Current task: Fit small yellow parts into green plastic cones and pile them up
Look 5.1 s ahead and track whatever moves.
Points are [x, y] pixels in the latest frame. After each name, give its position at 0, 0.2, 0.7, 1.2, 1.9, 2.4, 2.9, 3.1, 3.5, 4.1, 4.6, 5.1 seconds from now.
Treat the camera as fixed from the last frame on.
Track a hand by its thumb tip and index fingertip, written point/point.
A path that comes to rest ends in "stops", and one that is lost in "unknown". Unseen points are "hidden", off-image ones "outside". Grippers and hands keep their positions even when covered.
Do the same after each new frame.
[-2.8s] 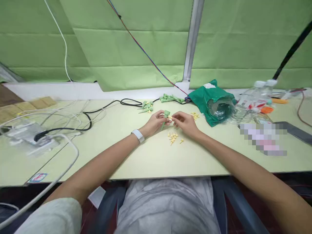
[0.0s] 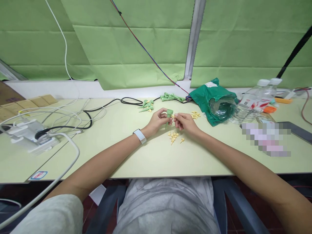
green plastic cone: [169, 116] [168, 117] [170, 118] [169, 117] [170, 116] [169, 117] [170, 116] [170, 114] [148, 104] hidden hidden hidden
left hand: [173, 120]/[170, 115] [173, 119]/[170, 116] [175, 120]/[171, 116] [174, 120]/[171, 115] [174, 120]/[171, 113] [174, 119]/[172, 116] [175, 118]/[173, 113] [172, 119]/[169, 115] [148, 107]/[147, 105] [142, 106]/[143, 104] [155, 100]/[156, 100] [166, 102]/[165, 100]
right hand: [175, 113]/[175, 122] [173, 118]/[175, 122] [174, 117]/[177, 122] [174, 116]/[177, 122] [173, 115]/[177, 121] [173, 115]/[176, 122] [176, 115]/[178, 123] [174, 117]/[175, 123] [174, 120]/[172, 121] stops

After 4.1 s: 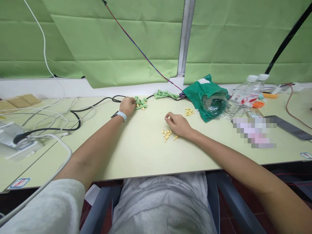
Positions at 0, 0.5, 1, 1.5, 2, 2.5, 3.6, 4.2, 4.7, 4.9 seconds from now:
green plastic cone: hidden hidden hidden [151, 93] [146, 111] [151, 116] [156, 125] [155, 123] [155, 127] [156, 127]
small yellow plastic part: hidden hidden hidden hidden hidden [185, 107] [158, 121] [160, 121] [159, 123] [159, 124]
left hand: [134, 104]/[135, 102] [148, 98]/[148, 98] [159, 99]/[159, 98] [151, 93]/[151, 90] [149, 109]/[149, 104] [152, 114]/[153, 108] [157, 123]/[156, 116] [154, 120]/[155, 114] [155, 124]/[155, 122] [156, 124]/[155, 122]
right hand: [166, 118]/[165, 120] [166, 119]/[165, 121] [166, 119]/[165, 121] [185, 107]/[183, 108] [191, 116]/[188, 115] [181, 107]/[180, 108] [161, 122]/[161, 124] [160, 123]/[161, 121] [162, 128]/[162, 132] [160, 125]/[161, 126]

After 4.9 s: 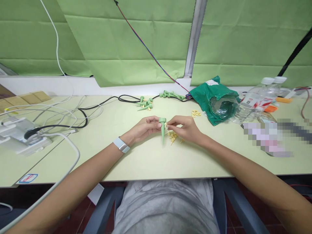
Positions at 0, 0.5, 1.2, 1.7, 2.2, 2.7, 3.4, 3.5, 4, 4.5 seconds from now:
green plastic cone: [163, 127] [164, 128] [164, 128] [164, 126] [164, 126] [158, 122] [158, 123] [158, 123] [162, 124] [162, 123]
small yellow plastic part: [166, 125] [166, 125] [167, 126] [167, 124] [167, 124] [162, 120] [163, 121] [163, 121] [165, 121] [166, 121]
left hand: [163, 125]/[162, 123] [163, 126]/[162, 124] [165, 127]/[163, 122] [164, 126]/[163, 119] [165, 124]/[164, 119] [160, 119]/[159, 114] [161, 124]/[159, 116] [161, 123]/[159, 115] [165, 125]/[163, 119] [165, 123]/[163, 118]
right hand: [168, 125]/[168, 127] [167, 126]/[169, 127] [166, 128]/[170, 126] [166, 124]/[169, 124] [166, 124]/[169, 124] [168, 134]/[169, 134] [172, 124]/[171, 124] [172, 124]/[171, 125] [170, 123]/[170, 121] [170, 122]/[170, 120]

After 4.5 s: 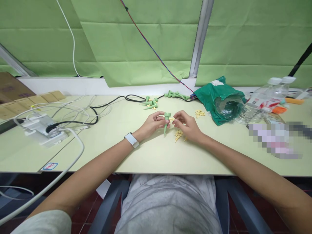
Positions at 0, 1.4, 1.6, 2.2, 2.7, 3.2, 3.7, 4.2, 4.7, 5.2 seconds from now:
left hand: [170, 122]/[167, 117] [171, 126]/[171, 124] [171, 124]/[170, 123] [171, 124]/[171, 123] [171, 124]/[171, 123] [171, 122]/[171, 125] [173, 124]/[172, 127] stops
right hand: [174, 120]/[174, 119] [172, 122]/[175, 130] [172, 123]/[172, 124] [173, 122]/[174, 125] [172, 122]/[171, 124] [174, 121]/[172, 123] [173, 120]/[175, 128] stops

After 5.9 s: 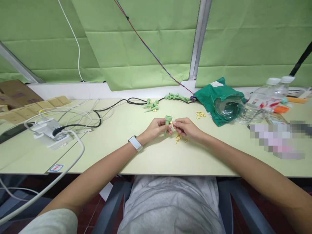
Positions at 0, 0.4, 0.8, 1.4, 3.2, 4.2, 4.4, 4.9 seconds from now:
green plastic cone: [168, 122] [168, 123] [167, 123] [167, 126] [152, 105] hidden hidden hidden
green plastic cone: hidden hidden hidden hidden hidden [184, 96] [184, 96] [173, 112]
left hand: [175, 127]/[174, 128] [175, 127]/[173, 128] [174, 126]/[173, 129] [174, 129]/[170, 131] [151, 101]/[149, 100] [164, 115]/[167, 115] [166, 113]/[169, 110] [172, 114]/[172, 114]
right hand: [172, 122]/[176, 129] [172, 122]/[177, 130] [172, 124]/[176, 130] [172, 125]/[175, 131] [175, 119]/[175, 124] [188, 99]/[186, 96] [187, 100]/[182, 97] [178, 113]/[174, 111]

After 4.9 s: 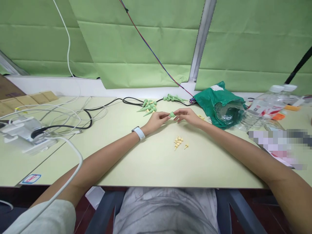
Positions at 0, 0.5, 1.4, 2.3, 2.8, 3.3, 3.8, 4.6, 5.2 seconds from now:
green plastic cone: [172, 115] [162, 117] [165, 117] [170, 120] stops
left hand: [171, 118]/[171, 117] [163, 116]/[165, 111] [164, 115]/[166, 110] [170, 117]/[167, 114] stops
right hand: [178, 117]/[174, 115] [199, 122]/[197, 121] [172, 116]/[173, 115] [173, 115]/[175, 115] [172, 117]/[174, 117] [173, 118]/[174, 116] [171, 118]/[173, 118] stops

